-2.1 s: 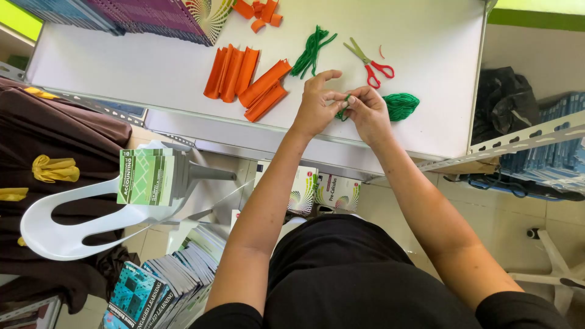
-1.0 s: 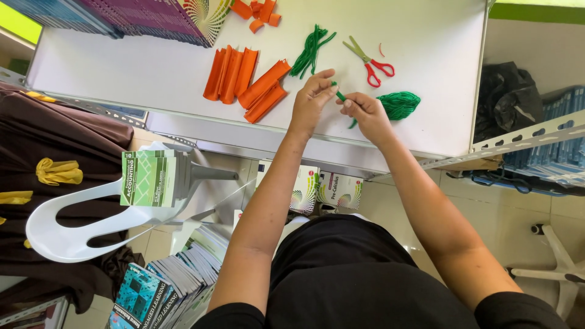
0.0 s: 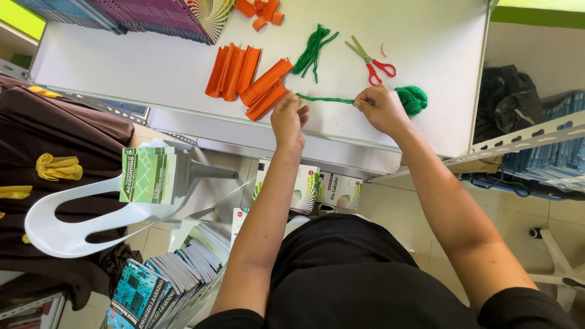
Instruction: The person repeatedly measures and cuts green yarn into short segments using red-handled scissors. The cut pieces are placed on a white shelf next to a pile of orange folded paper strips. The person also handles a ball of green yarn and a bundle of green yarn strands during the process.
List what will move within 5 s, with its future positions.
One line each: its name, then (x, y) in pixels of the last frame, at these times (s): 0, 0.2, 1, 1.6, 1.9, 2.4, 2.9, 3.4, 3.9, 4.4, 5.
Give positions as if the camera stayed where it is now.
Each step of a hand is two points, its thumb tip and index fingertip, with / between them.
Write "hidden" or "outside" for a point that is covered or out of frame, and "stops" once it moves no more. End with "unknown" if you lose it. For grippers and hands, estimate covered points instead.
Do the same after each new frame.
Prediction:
red-handled scissors: (371, 61) (371, 61) (371, 61) (371, 61) (365, 54) (373, 65) (331, 139) (319, 133) (318, 133) (332, 109) (353, 59)
folded length of green yarn: (325, 99) (336, 103) (350, 101) (321, 106) (321, 108) (317, 97) (284, 130) (286, 133) (289, 134) (301, 108) (303, 103)
left hand: (295, 98)/(295, 94) (323, 101)/(314, 84) (347, 102)/(346, 102) (316, 97)/(315, 100) (317, 102)/(316, 105) (320, 91)/(319, 93) (312, 102)/(313, 105) (310, 107)/(312, 108) (311, 107)/(312, 111) (306, 89)/(309, 89) (300, 81)/(304, 80)
right hand: (356, 103)/(359, 102) (360, 103)/(360, 103) (369, 113)/(366, 100) (430, 73)/(418, 67) (376, 68)/(379, 62) (380, 77)/(389, 76) (339, 149)/(334, 147) (327, 142)/(322, 137) (326, 142)/(321, 137) (333, 120)/(340, 112) (347, 82)/(345, 75)

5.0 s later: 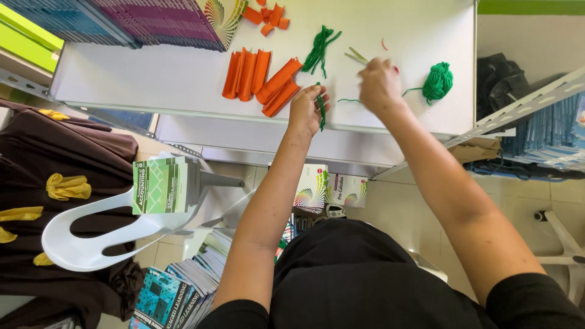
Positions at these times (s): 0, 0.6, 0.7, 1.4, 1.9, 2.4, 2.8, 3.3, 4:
folded length of green yarn: (321, 108) (332, 107) (336, 108) (342, 109) (352, 93) (340, 85) (323, 91) (327, 94) (341, 87)
left hand: (317, 87)/(320, 86) (333, 89)/(336, 87) (336, 88)/(339, 84) (346, 94)/(347, 89) (347, 70)/(353, 77) (320, 69)/(322, 71) (302, 72)/(305, 71) (319, 75)/(320, 74) (338, 73)/(339, 73)
right hand: (362, 85)/(359, 79) (342, 89)/(341, 94) (345, 88)/(344, 93) (353, 90)/(355, 94) (359, 85)/(346, 90) (356, 94)/(352, 102) (365, 99)/(365, 100) (360, 94)/(360, 84) (337, 90)/(338, 89)

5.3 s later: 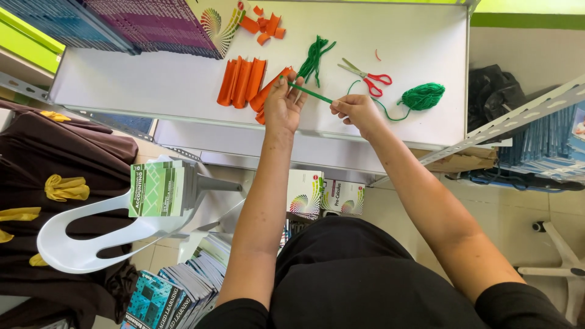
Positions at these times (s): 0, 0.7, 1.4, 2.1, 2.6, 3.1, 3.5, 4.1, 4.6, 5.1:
folded length of green yarn: (311, 93) (300, 84) (294, 68) (316, 65) hidden hidden hidden hidden hidden hidden
short green yarn strand: hidden hidden (329, 64) (345, 54) (338, 59) (363, 43) (343, 43) (331, 82) (336, 114) (322, 128)
left hand: (282, 79)/(286, 76) (291, 65)/(292, 65) (284, 49)/(288, 50) (323, 23)/(321, 19) (337, 52)/(337, 54) (299, 50)/(301, 54) (315, 40)/(318, 43) (329, 79)/(330, 78) (324, 103)/(329, 97) (312, 109)/(317, 104)
right hand: (334, 103)/(332, 108) (331, 76)/(332, 77) (331, 54)/(333, 57) (353, 42)/(353, 44) (342, 43)/(343, 46) (367, 35)/(365, 38) (346, 44)/(342, 47) (330, 79)/(331, 76) (333, 104)/(330, 105) (322, 129)/(317, 128)

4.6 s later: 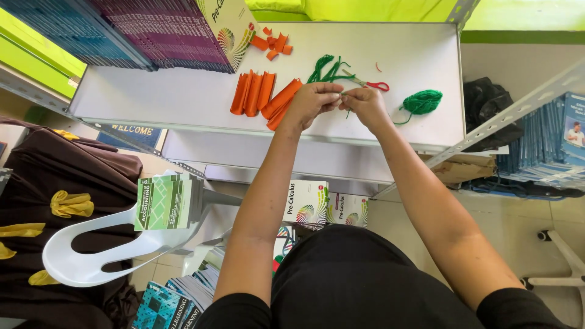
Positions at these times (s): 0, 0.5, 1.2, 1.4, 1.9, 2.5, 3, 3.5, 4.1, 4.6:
short green yarn strand: (346, 106) (335, 118) (340, 125) (339, 132) (325, 128) (338, 130) (351, 129) (356, 136) (346, 126) (347, 124)
left hand: (336, 95)/(341, 90) (326, 100)/(330, 95) (328, 122)/(329, 108) (335, 118)/(337, 110) (327, 115)/(327, 114) (332, 118)/(335, 118) (347, 115)/(351, 114) (346, 118)/(353, 121) stops
right hand: (343, 97)/(340, 98) (335, 118)/(329, 118) (346, 118)/(341, 114) (344, 121)/(340, 120) (368, 109)/(368, 105) (352, 109)/(352, 106) (358, 128)/(361, 123) (364, 121)/(365, 119) (358, 128)/(356, 122) (357, 118)/(350, 112)

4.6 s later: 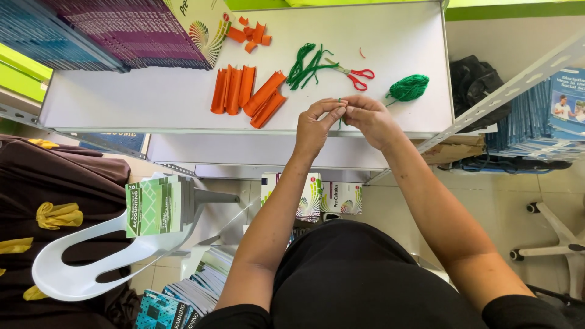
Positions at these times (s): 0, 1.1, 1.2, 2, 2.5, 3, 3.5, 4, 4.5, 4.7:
short green yarn strand: (340, 113) (337, 116) (333, 120) (335, 106) (331, 109) (326, 97) (329, 102) (332, 109) (347, 108) (346, 106)
left hand: (342, 110)/(344, 106) (335, 108)/(336, 102) (335, 108)/(336, 103) (327, 98)/(329, 96) (319, 95)/(320, 93) (304, 86)/(307, 88) (292, 86)/(294, 91) (311, 99)/(296, 81) (345, 108)/(349, 111) (339, 105)/(343, 109)
right hand: (350, 107)/(342, 101) (345, 109)/(345, 110) (344, 110)/(345, 111) (343, 107)/(340, 115) (338, 118)/(334, 102) (340, 106)/(339, 111) (351, 105)/(355, 110) (352, 106)/(352, 110) stops

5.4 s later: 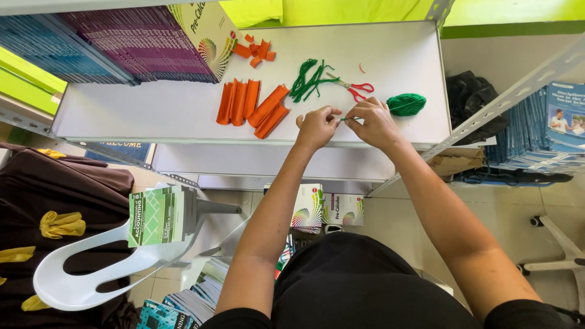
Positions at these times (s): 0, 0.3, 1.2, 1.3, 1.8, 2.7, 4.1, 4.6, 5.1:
red-handled scissors: (349, 87) (349, 87) (354, 89) (356, 94) (355, 95) (352, 144) (347, 143) (347, 141) (348, 127)
short green yarn strand: (343, 120) (341, 118) hidden hidden hidden (324, 129) (327, 131) (328, 132) (319, 123)
left hand: (339, 120)/(341, 115) (338, 118)/(338, 123) (335, 127)/(334, 129) (335, 125)/(333, 126) (337, 125)/(337, 126) (333, 113)/(334, 116) (334, 118)/(332, 121) (335, 118)/(333, 121) (317, 101)/(317, 107)
right hand: (347, 122)/(348, 118) (347, 121)/(347, 117) (363, 98)/(375, 98) (363, 98)/(373, 103) (362, 105)/(369, 102) (358, 152)/(350, 147) (352, 152)/(346, 147) (352, 150)/(346, 146) (348, 140)/(354, 129)

